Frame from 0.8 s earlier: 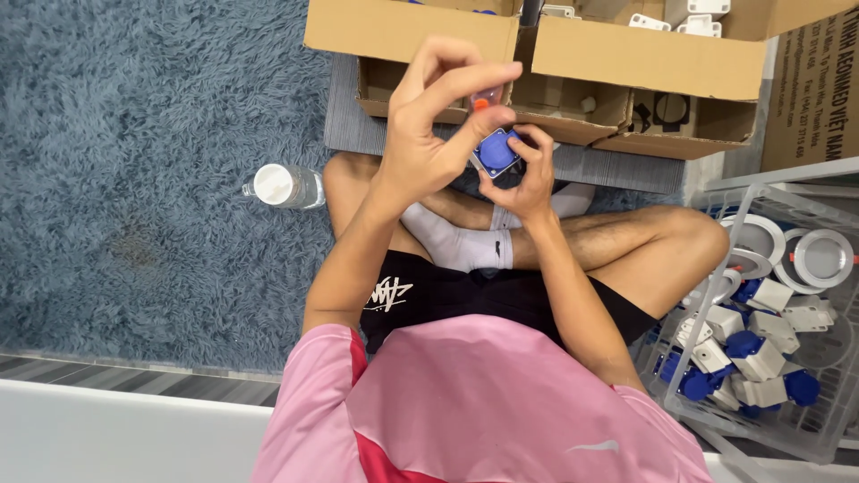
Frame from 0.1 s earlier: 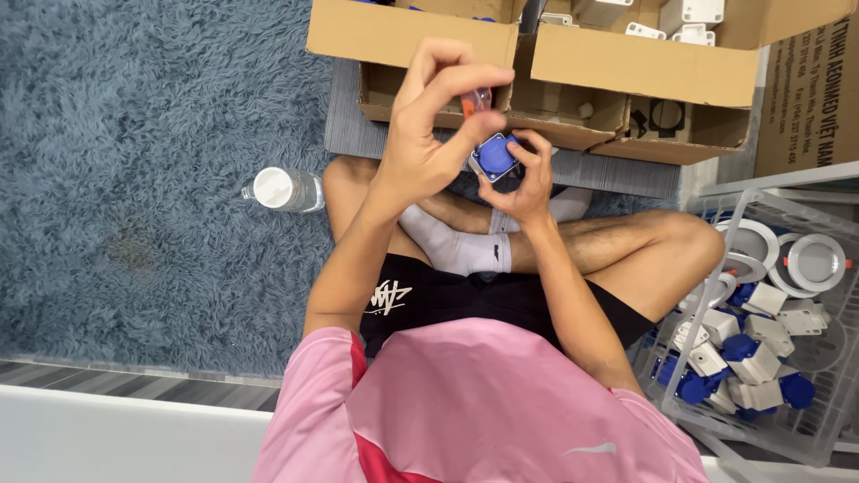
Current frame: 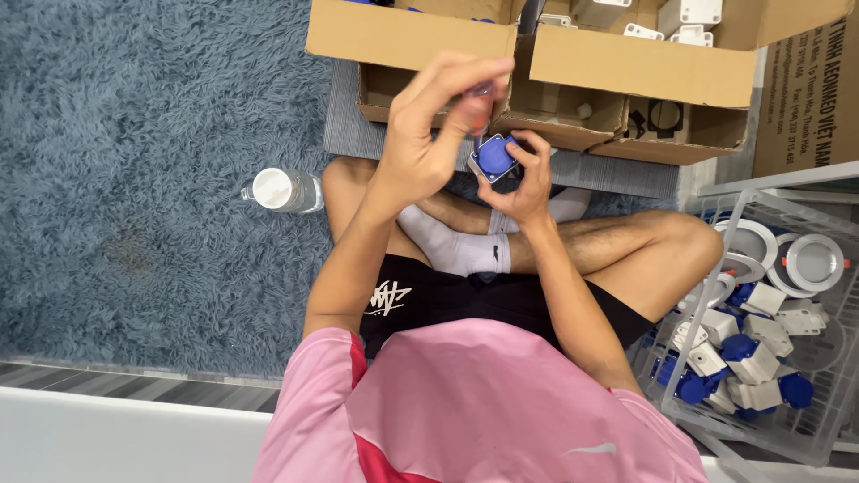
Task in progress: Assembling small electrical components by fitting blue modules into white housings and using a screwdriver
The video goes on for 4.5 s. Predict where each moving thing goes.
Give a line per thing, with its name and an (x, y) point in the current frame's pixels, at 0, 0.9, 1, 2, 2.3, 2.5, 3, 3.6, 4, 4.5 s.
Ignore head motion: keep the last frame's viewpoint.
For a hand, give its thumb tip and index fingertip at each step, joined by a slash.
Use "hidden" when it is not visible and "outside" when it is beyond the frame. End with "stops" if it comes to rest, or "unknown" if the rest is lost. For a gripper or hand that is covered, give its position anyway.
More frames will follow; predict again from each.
clear and orange screwdriver: (479, 107) (491, 111) (492, 106) (487, 113) (493, 103) (494, 106) stops
left hand: (480, 97)/(507, 67) (483, 112)/(515, 80) (493, 107)/(512, 76) (476, 101)/(516, 73) (492, 104)/(510, 61) (491, 112)/(519, 79) (490, 106)/(517, 70) (506, 112)/(521, 72) (479, 105)/(522, 77) (503, 116)/(520, 75)

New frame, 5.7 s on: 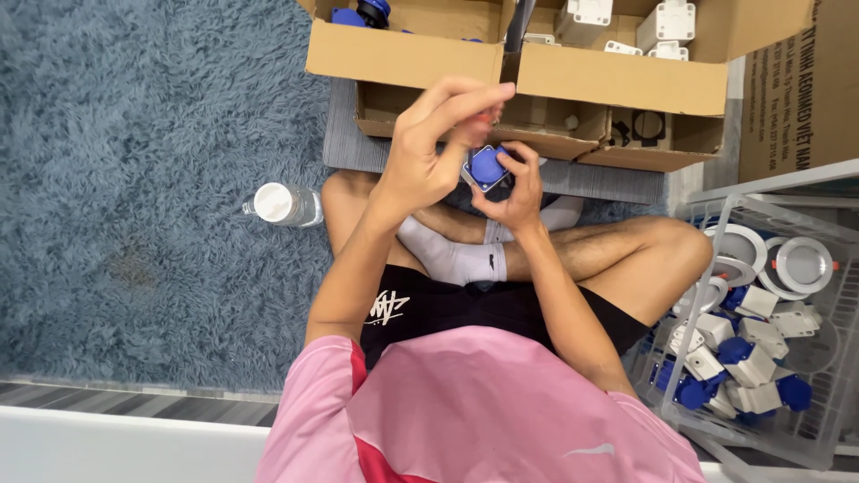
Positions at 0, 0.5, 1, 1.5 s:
left hand: (477, 115)/(507, 92) (480, 126)/(506, 96) (479, 122)/(506, 90) (489, 143)/(495, 97)

